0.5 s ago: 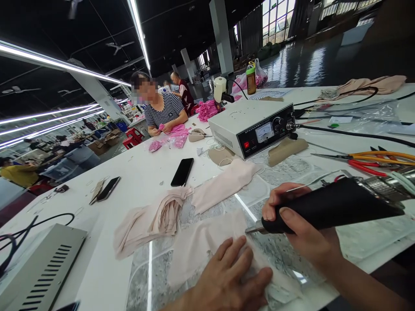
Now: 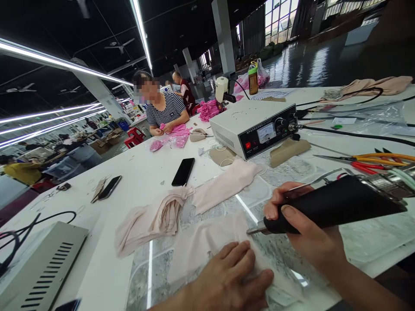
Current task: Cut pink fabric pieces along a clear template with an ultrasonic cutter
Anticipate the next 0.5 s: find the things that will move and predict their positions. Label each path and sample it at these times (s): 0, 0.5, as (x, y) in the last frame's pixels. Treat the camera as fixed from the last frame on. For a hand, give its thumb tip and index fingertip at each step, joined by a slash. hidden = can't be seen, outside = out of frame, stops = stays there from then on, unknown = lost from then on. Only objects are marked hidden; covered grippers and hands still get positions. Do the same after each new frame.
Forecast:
black handheld ultrasonic cutter: (327, 206) (336, 217)
right hand: (282, 204)/(285, 195) (305, 213)/(300, 205)

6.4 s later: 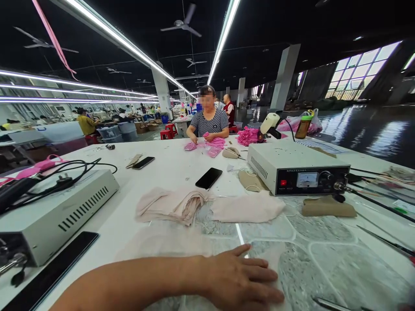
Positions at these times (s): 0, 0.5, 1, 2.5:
sheer pale pink fabric piece: (224, 263) (243, 287) (259, 280) (260, 276)
left hand: (269, 310)/(277, 292) (275, 272)/(286, 267) (268, 271)/(285, 264) (285, 271)/(296, 263)

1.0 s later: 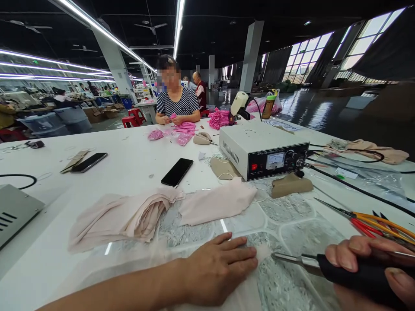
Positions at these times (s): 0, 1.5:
left hand: (243, 279)/(259, 264) (260, 278)/(269, 261)

